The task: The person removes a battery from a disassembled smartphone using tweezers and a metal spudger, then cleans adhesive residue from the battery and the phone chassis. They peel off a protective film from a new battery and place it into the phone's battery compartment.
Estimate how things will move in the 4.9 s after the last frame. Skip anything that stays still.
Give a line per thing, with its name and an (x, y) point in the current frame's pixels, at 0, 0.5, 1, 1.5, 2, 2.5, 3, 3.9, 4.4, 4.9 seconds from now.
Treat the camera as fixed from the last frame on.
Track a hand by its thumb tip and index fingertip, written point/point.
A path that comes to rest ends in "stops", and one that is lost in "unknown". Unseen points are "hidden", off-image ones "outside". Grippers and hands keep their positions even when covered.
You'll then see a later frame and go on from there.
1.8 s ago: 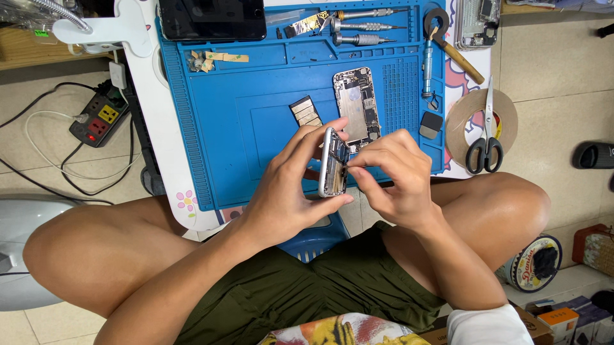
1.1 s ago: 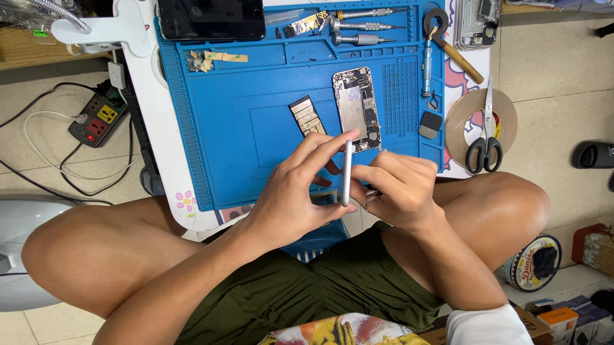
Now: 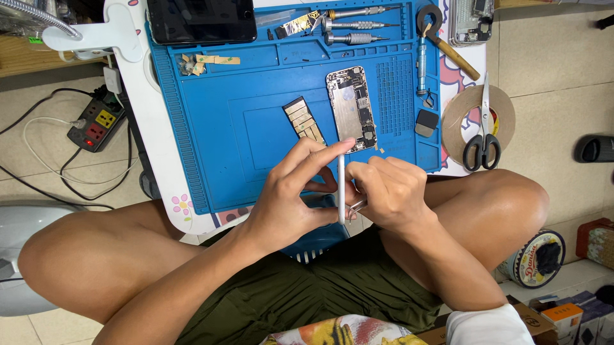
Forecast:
silver open phone chassis: (342, 188) (318, 161) (340, 229) (322, 250) (290, 144) (340, 156) (344, 164) (341, 169) stops
curved metal tweezers: (358, 205) (387, 194) (337, 112) (242, 61) (289, 126) (363, 228) (356, 227) stops
tan adhesive tape strip: hidden (355, 176) (327, 113) (209, 64) (220, 64) (220, 64) (220, 64) hidden hidden hidden
tan adhesive tape strip: hidden hidden (346, 258) (320, 277) (276, 174) (321, 176) (315, 186) hidden hidden hidden
tan adhesive tape strip: hidden hidden (349, 268) (321, 285) (274, 186) (317, 186) (312, 195) (313, 200) stops
left hand: (354, 209)/(352, 146) (347, 200)/(320, 113) (332, 293)/(353, 147) (307, 317)/(351, 169) (245, 162)/(333, 135) (302, 148)/(345, 161) (327, 165)/(347, 196) (323, 165)/(350, 207) stops
right hand: (356, 171)/(354, 174) (369, 163)/(372, 169) (334, 111)/(338, 117) (232, 66)/(231, 66) (327, 82)/(329, 74) (340, 185)/(330, 182) (331, 192)/(325, 182) (336, 193)/(324, 188) (333, 191)/(322, 185) (337, 190)/(328, 187)

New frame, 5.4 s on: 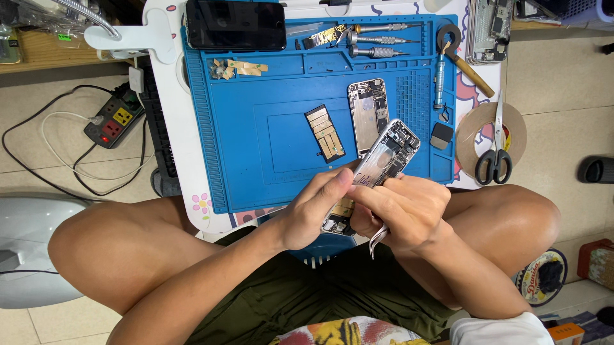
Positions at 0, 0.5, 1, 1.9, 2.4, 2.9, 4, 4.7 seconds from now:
curved metal tweezers: (379, 236) (372, 232) (377, 235) (375, 235) (371, 235) (390, 231) (375, 214) (391, 228)
left hand: (353, 165)/(375, 208) (349, 172)/(374, 203) (357, 174)/(387, 211) (359, 176)/(394, 198) (356, 172)/(372, 214) (352, 166)/(370, 210) (347, 165)/(369, 195) (343, 165)/(367, 195)
right hand: (367, 197)/(353, 190) (366, 193)/(355, 189) (364, 194)/(352, 189) (363, 195)/(350, 188) (362, 195)/(353, 194) (356, 188)/(356, 187) stops

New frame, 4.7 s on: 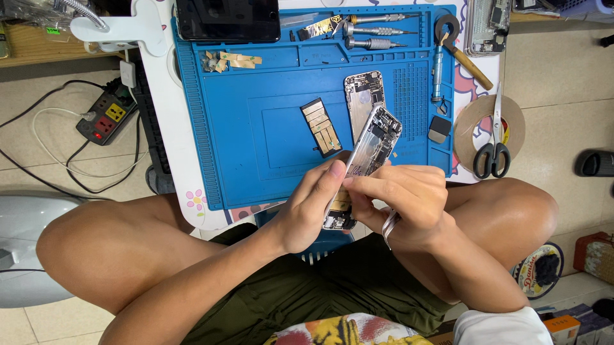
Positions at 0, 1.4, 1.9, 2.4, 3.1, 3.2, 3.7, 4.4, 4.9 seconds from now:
curved metal tweezers: (390, 224) (377, 232) (383, 233) (374, 228) (375, 231) (375, 231) (372, 229) (367, 234) (390, 223)
left hand: (340, 160)/(364, 190) (348, 158)/(366, 211) (346, 160)/(367, 208) (346, 159)/(371, 201) (344, 161)/(370, 197) (343, 163)/(370, 197) (348, 162)/(380, 189) (345, 158)/(372, 189) (342, 162)/(368, 186)
right hand: (354, 180)/(344, 182) (353, 190)/(347, 191) (354, 190)/(352, 184) (350, 189)/(349, 190) (354, 191)/(348, 189) (354, 192)/(348, 188) (355, 189)/(356, 201) (349, 191)/(347, 197) (353, 183)/(352, 183)

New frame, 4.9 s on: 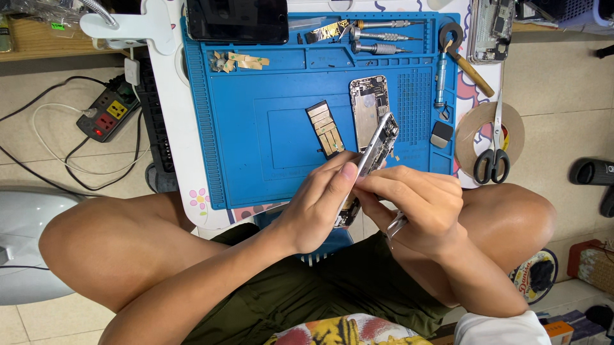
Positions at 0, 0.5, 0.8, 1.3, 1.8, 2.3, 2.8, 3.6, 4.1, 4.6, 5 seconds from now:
silver open phone chassis: (366, 170) (367, 168) (366, 169) (364, 164) (365, 167) (358, 163) (355, 160) (353, 159) (357, 161) (347, 150) (336, 136)
curved metal tweezers: (396, 225) (389, 221) (377, 214) (377, 215) (387, 214) (372, 205) (368, 207) (390, 202) (372, 204) (385, 193) (435, 141)
tan adhesive tape strip: hidden hidden hidden hidden hidden hidden hidden hidden hidden (352, 171) (404, 120)
tan adhesive tape strip: hidden hidden hidden hidden hidden hidden hidden hidden hidden (336, 179) (322, 169)
left hand: (350, 164)/(374, 189) (349, 168)/(370, 191) (353, 166)/(372, 190) (342, 156)/(364, 204) (344, 161)/(361, 200) (340, 158)/(359, 196) (342, 161)/(358, 196) (336, 155)/(360, 185) (340, 160)/(354, 194) (338, 141)/(368, 151) (308, 135)/(357, 132)
right hand: (361, 185)/(360, 184) (362, 182)/(358, 186) (361, 179)/(358, 186) (353, 179)/(352, 182) (357, 181)/(353, 185) (350, 179)/(350, 186) (350, 177)/(353, 184) (351, 177)/(348, 176) (350, 177)/(352, 182) (367, 170)/(369, 173) (414, 116)/(413, 118)

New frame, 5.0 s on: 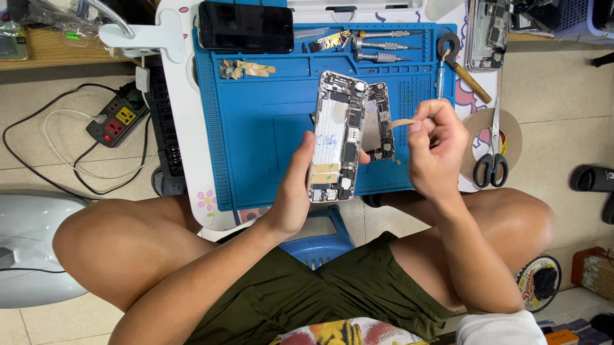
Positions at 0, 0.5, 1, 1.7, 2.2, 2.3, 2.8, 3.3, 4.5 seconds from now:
silver open phone chassis: (338, 137) (371, 186) (365, 175) (376, 153) (369, 138) (369, 139) (333, 133) (335, 151) (367, 164)
curved metal tweezers: (433, 143) (282, 65) (299, 66) (464, 126) (487, 127) (485, 131) (437, 122) (414, 128) hidden
tan adhesive tape strip: (403, 123) (265, 71) (256, 69) (256, 69) (256, 69) (256, 69) (256, 69) (256, 69) hidden
tan adhesive tape strip: (325, 169) (341, 214) (336, 205) (353, 165) (350, 135) (348, 135) hidden hidden (376, 151)
left hand: (311, 136)/(358, 134) (342, 183)/(387, 215) (336, 170)/(383, 202) (337, 134)/(379, 146) (352, 146)/(355, 154) (348, 147)/(352, 153) (306, 116)/(310, 133) (312, 121)/(305, 154) (356, 166)/(361, 153)
right hand: (413, 119)/(411, 121) (289, 69)/(286, 69) (296, 58)/(294, 63) (414, 122)/(415, 107) (434, 121)/(442, 110) (440, 128)/(434, 120) (431, 113)/(422, 120) (413, 131)/(418, 131) (370, 155)/(374, 144)

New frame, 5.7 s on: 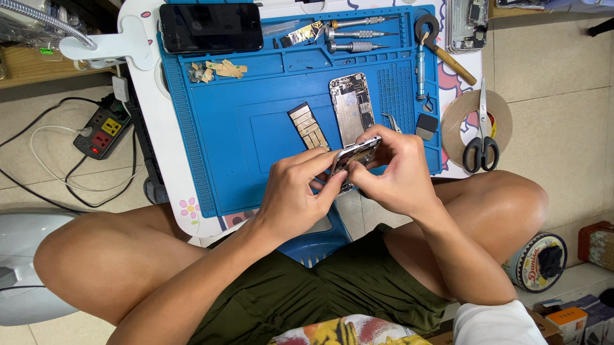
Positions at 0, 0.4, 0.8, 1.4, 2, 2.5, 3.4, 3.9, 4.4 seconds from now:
silver open phone chassis: (354, 165) (353, 164) (337, 148) (347, 151) (348, 153) (348, 150) (90, 53) (176, 72) (324, 145)
tan adhesive tape strip: (361, 157) (357, 157) (339, 148) hidden hidden hidden (211, 72) (214, 71) (216, 69)
left hand: (344, 172)/(351, 155) (342, 172)/(349, 157) (331, 157)/(334, 139) (330, 163)/(340, 141) (333, 164)/(347, 146) (332, 163)/(344, 144) (82, 60)/(61, 44) (167, 74)/(162, 67) (318, 141)/(314, 139)
right hand: (350, 166)/(356, 151) (347, 163)/(353, 150) (364, 136)/(380, 128) (343, 155)/(342, 158) (350, 156)/(354, 169) (345, 154)/(351, 163) (260, 70)/(261, 79) (276, 59)/(281, 61) (357, 122)/(343, 105)

